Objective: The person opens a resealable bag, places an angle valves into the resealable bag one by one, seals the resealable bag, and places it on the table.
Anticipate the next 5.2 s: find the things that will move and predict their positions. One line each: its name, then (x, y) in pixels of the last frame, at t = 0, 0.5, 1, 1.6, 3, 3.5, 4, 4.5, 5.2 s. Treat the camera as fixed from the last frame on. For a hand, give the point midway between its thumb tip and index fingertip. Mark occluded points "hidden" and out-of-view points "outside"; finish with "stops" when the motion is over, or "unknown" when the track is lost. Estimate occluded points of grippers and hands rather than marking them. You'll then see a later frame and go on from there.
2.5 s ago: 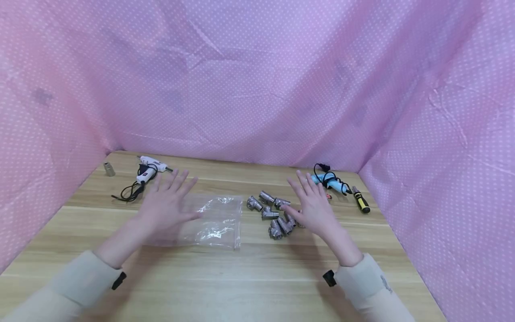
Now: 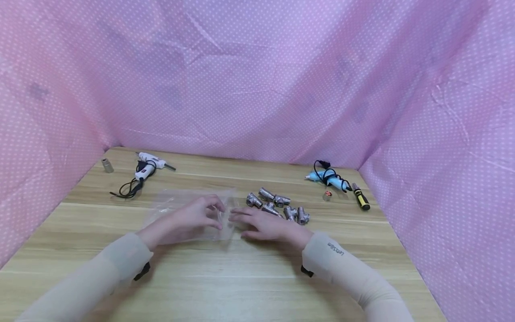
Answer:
clear resealable bag: (192, 217) (195, 218) (197, 216) (198, 214) (203, 216) (205, 216) (208, 215) (208, 215) (209, 219)
left hand: (221, 221) (213, 213) (218, 211) (224, 210) (226, 202) (221, 207) (213, 209) (218, 213) (224, 210)
right hand: (233, 229) (239, 224) (235, 214) (233, 213) (236, 212) (237, 208) (237, 213) (236, 220) (254, 214)

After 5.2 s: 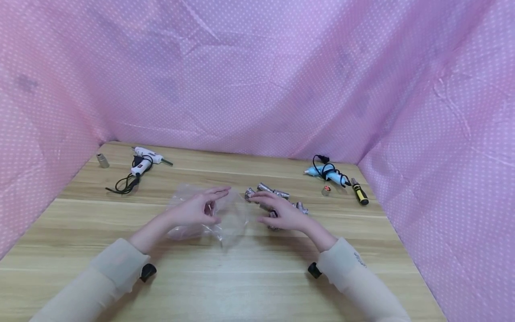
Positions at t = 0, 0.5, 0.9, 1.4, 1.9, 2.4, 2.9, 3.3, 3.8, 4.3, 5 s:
chrome angle valve: (274, 224) (274, 223) (272, 224) (261, 212) (236, 209) (230, 221) (220, 219) stops
chrome angle valve: (284, 220) (284, 220) (284, 220) (284, 220) (284, 220) (284, 220) (284, 220) (284, 220) (284, 220) (285, 222) (276, 212)
right hand: (252, 211) (270, 225) (269, 225) (258, 213) (233, 209) (230, 212) (239, 206) (266, 205) (283, 222) (281, 224) (270, 214)

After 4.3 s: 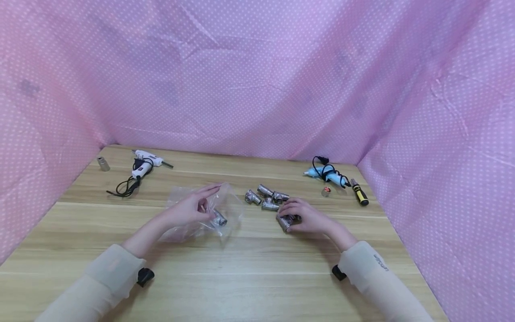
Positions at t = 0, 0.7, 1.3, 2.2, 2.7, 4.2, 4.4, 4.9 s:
chrome angle valve: (285, 223) (276, 213) (240, 207) (226, 216) stops
chrome angle valve: (302, 212) (302, 212) (302, 212) (302, 212) hidden (302, 212) (302, 211) (293, 204)
right hand: (281, 225) (270, 215) (233, 208) (234, 207) (266, 202) (301, 213) (301, 211) (291, 204)

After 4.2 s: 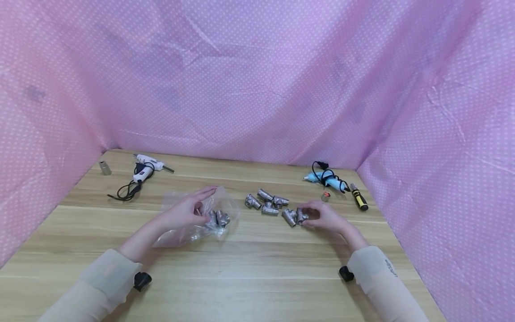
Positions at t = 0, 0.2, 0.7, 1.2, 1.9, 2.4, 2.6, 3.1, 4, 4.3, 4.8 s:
chrome angle valve: (302, 216) (302, 214) (293, 207) (265, 201) (228, 212) (221, 218) stops
right hand: (301, 217) (301, 215) (291, 208) (263, 202) (223, 213) (216, 222) (220, 218) (251, 207) (288, 222) stops

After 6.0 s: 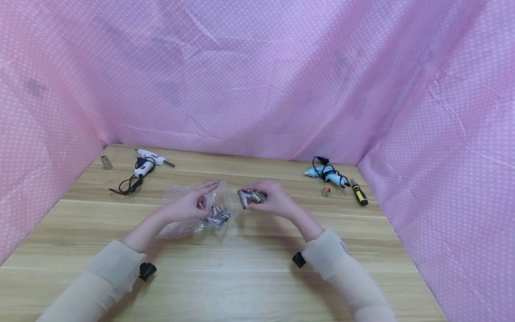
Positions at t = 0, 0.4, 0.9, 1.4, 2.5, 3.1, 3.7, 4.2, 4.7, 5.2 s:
chrome angle valve: (245, 199) (226, 205) (222, 205) (222, 206) (221, 206) (221, 206) (221, 206) (221, 206) (221, 206) hidden
chrome angle valve: (281, 196) (281, 196) (281, 196) (281, 196) (281, 196) (281, 196) (283, 195) (278, 190) (256, 196) (226, 204)
right hand: (242, 200) (221, 206) (218, 206) (233, 201) (280, 197) (281, 197) (285, 195) (280, 191) (256, 197) (226, 204)

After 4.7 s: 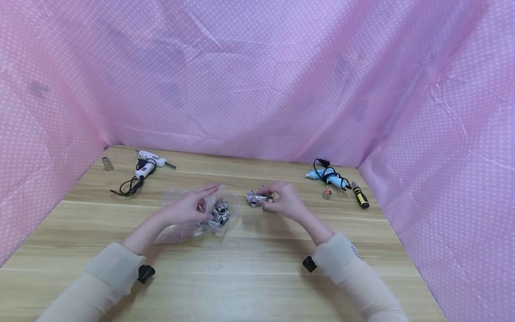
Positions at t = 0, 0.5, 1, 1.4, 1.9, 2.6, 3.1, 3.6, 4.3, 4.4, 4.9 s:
chrome angle valve: (257, 199) (227, 206) (220, 208) (218, 209) (219, 209) (220, 209) (219, 208) (219, 208) (219, 208) (219, 207) hidden
chrome angle valve: (272, 207) (272, 207) (272, 207) (272, 207) (272, 207) (272, 207) (271, 207) (271, 207) (261, 201) (257, 200) (230, 202)
right hand: (257, 199) (227, 206) (215, 208) (224, 203) (248, 197) (273, 209) (272, 209) (272, 210) (263, 201) (259, 200) (231, 202)

